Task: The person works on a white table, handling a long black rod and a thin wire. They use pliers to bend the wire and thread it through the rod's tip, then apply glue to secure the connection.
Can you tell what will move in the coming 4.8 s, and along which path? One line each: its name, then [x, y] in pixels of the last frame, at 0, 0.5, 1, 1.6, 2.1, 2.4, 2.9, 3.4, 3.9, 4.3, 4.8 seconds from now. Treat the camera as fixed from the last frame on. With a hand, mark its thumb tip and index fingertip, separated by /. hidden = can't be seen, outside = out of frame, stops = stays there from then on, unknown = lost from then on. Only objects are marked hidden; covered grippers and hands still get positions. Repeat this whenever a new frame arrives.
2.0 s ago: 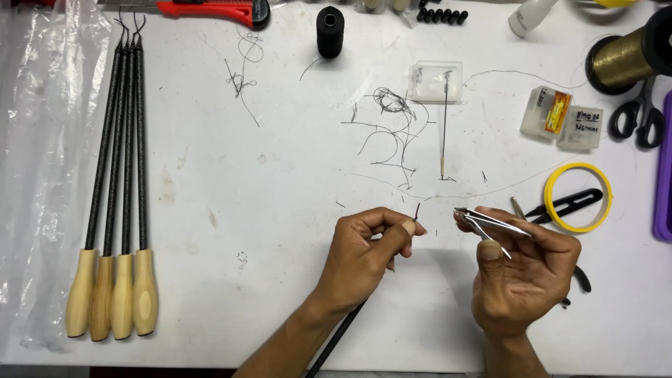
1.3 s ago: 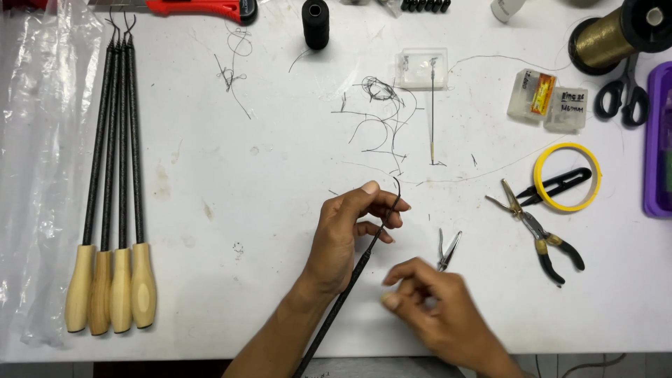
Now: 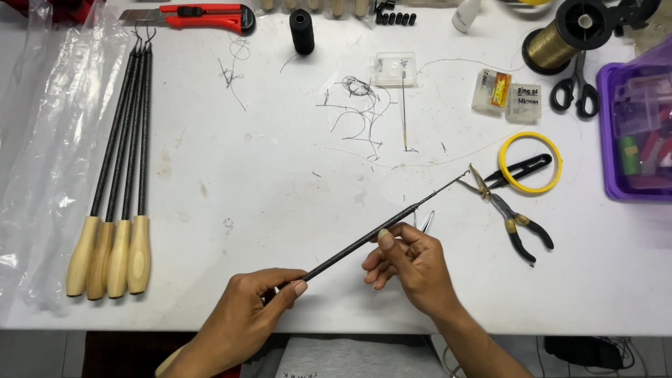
black telescopic rod with thin tip: [352, 248] [352, 255] [354, 259] [349, 260] [346, 263] [345, 268] [348, 268] [343, 268] stops
left hand: [303, 284]/[312, 287] [283, 291]/[298, 298] [282, 294]/[302, 298] [279, 295]/[274, 329] [272, 299]/[290, 315] [270, 304]/[288, 321] [277, 301]/[288, 325] [274, 300]/[282, 327] [270, 303]/[287, 321] [269, 304]/[287, 321] [269, 304]/[279, 328]
right hand: [381, 237]/[379, 251] [438, 220]/[420, 214] [441, 224]/[433, 228] [431, 224]/[422, 220] [433, 228]/[419, 214] [466, 214]/[449, 203] [442, 227]/[430, 223] [425, 234]/[412, 225] [424, 231]/[417, 227] [427, 229]/[421, 225] [451, 219]/[439, 215]

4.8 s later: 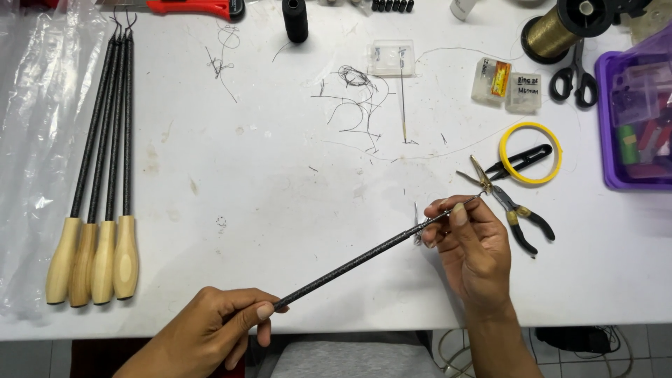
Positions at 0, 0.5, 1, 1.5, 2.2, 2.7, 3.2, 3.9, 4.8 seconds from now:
left hand: [268, 306]/[279, 331] [271, 301]/[276, 333] [271, 302]/[286, 325] [273, 307]/[279, 335] [274, 307]/[283, 335] [276, 306]/[282, 337] [275, 305]/[272, 342] [279, 308]/[277, 342] [274, 311]/[278, 343]
right hand: [458, 212]/[445, 209] [445, 218]/[434, 214] [429, 224]/[418, 223] [446, 225]/[427, 213] [452, 219]/[440, 211] [450, 222]/[438, 222] [431, 228]/[416, 224] [428, 233]/[422, 232] [452, 222]/[439, 213]

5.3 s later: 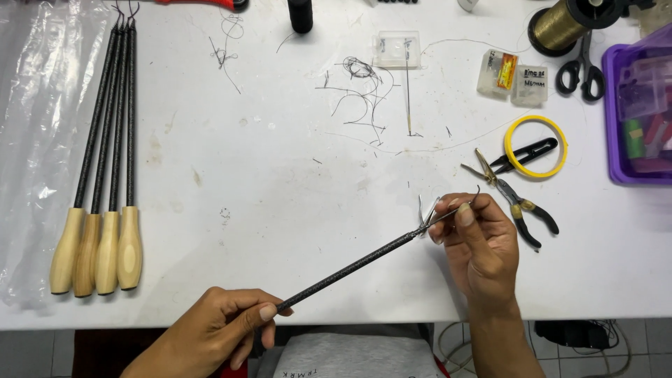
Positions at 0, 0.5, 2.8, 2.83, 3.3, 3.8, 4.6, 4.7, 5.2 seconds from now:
black telescopic rod with thin tip: [344, 272] [336, 278] [248, 327] [247, 328] outside [266, 335] [258, 295] [259, 292] [256, 288]
left hand: [276, 306]/[276, 343] [269, 325]/[280, 342] [186, 347]/[205, 347] [182, 347]/[200, 348] outside/[191, 350] [352, 282]/[367, 281] [310, 273]/[325, 269] [308, 270]/[323, 266] [307, 263]/[321, 258]
right hand: [462, 211]/[456, 210] [454, 214]/[452, 214] [317, 283]/[319, 277] [316, 284]/[319, 276] [333, 296]/[331, 282] [382, 254]/[380, 239] [400, 103]/[388, 90] [406, 100]/[393, 90] [402, 97]/[394, 82]

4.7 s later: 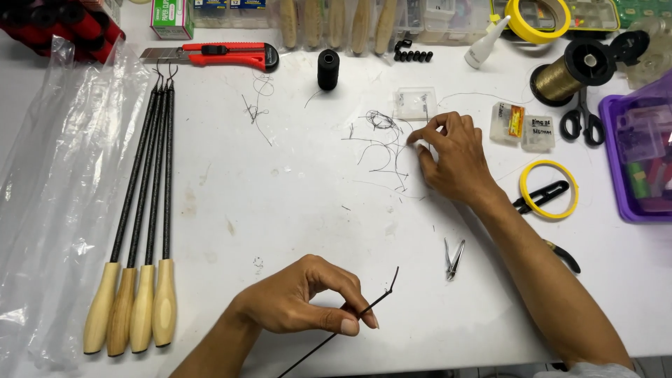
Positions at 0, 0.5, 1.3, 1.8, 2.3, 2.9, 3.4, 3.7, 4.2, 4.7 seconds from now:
black telescopic rod with thin tip: [310, 354] [306, 350] [300, 356] [298, 357] [295, 362] [291, 366] [288, 358] [284, 359] outside outside
length of thin black thread: [255, 111] [255, 111] [255, 111] [255, 111] [255, 111] [255, 111] [255, 111] [254, 112] [367, 213] [439, 337]
left hand: [357, 330]/[370, 324] [355, 321]/[366, 314] [353, 325]/[364, 318] [354, 326]/[364, 319] [354, 326]/[364, 319] [352, 329]/[363, 324] [348, 330]/[362, 320] [347, 329]/[360, 321] [348, 348]/[361, 340] [391, 372]/[404, 366]
right hand: [423, 149]/[411, 140] [421, 147]/[413, 134] [417, 149]/[397, 148] [389, 152]/[396, 149] [407, 145]/[413, 150] [416, 135]/[411, 128] [290, 148]/[295, 143] [266, 137]/[276, 141] [415, 212]/[415, 215] [553, 349]/[540, 340]

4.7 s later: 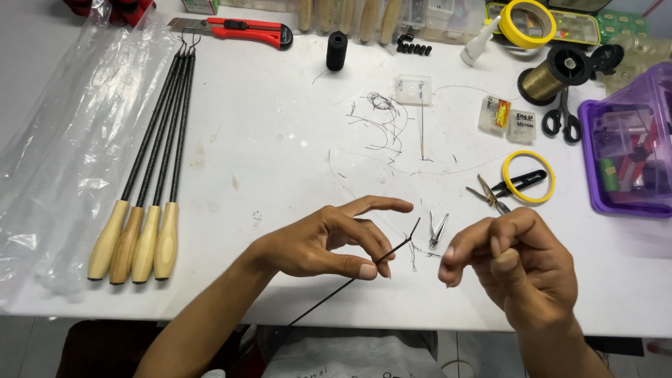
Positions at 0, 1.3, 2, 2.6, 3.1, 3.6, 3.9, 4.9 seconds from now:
black telescopic rod with thin tip: [299, 318] [301, 325] [311, 326] [289, 325] [274, 328] [279, 328] [282, 328] [273, 330]
length of thin black thread: [415, 247] [483, 310] [481, 291] [433, 291] [484, 294] [438, 291] [415, 283] [473, 298]
left hand: [372, 274]/[384, 274] [332, 291]/[337, 295] [343, 295]/[352, 296] [315, 290]/[326, 294] [298, 286]/[307, 290] [308, 288]/[319, 292] [311, 295]/[322, 296] [310, 286]/[319, 288]
right hand: [507, 254]/[500, 256] [671, 320]/[670, 315] [671, 270]/[657, 315] [501, 297]/[490, 316] [668, 318]/[658, 326] unknown

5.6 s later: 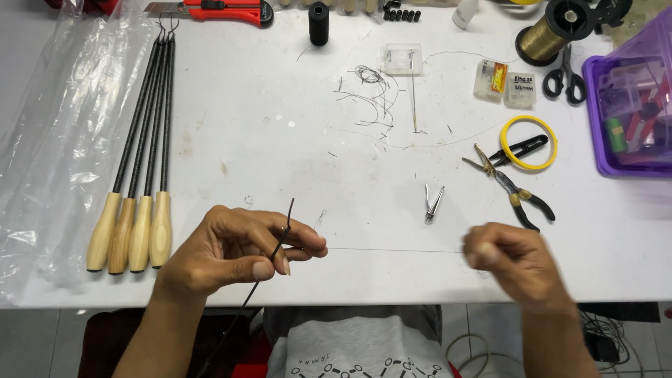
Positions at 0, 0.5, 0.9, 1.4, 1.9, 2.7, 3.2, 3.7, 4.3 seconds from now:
black telescopic rod with thin tip: [243, 307] [241, 310] [250, 311] [251, 311] [260, 313] [276, 313] [275, 311] [276, 307] [273, 302]
length of thin black thread: [404, 250] [479, 253] [365, 231] [366, 217] [374, 237] [511, 250] [523, 265] [492, 219] [504, 214]
left hand: [272, 267]/[286, 269] [270, 265]/[284, 268] [285, 270]/[297, 272] [287, 272]/[301, 272] [311, 267]/[323, 270] [314, 281]/[326, 285] [313, 278]/[327, 278] [325, 269]/[336, 266] [333, 253]/[345, 250]

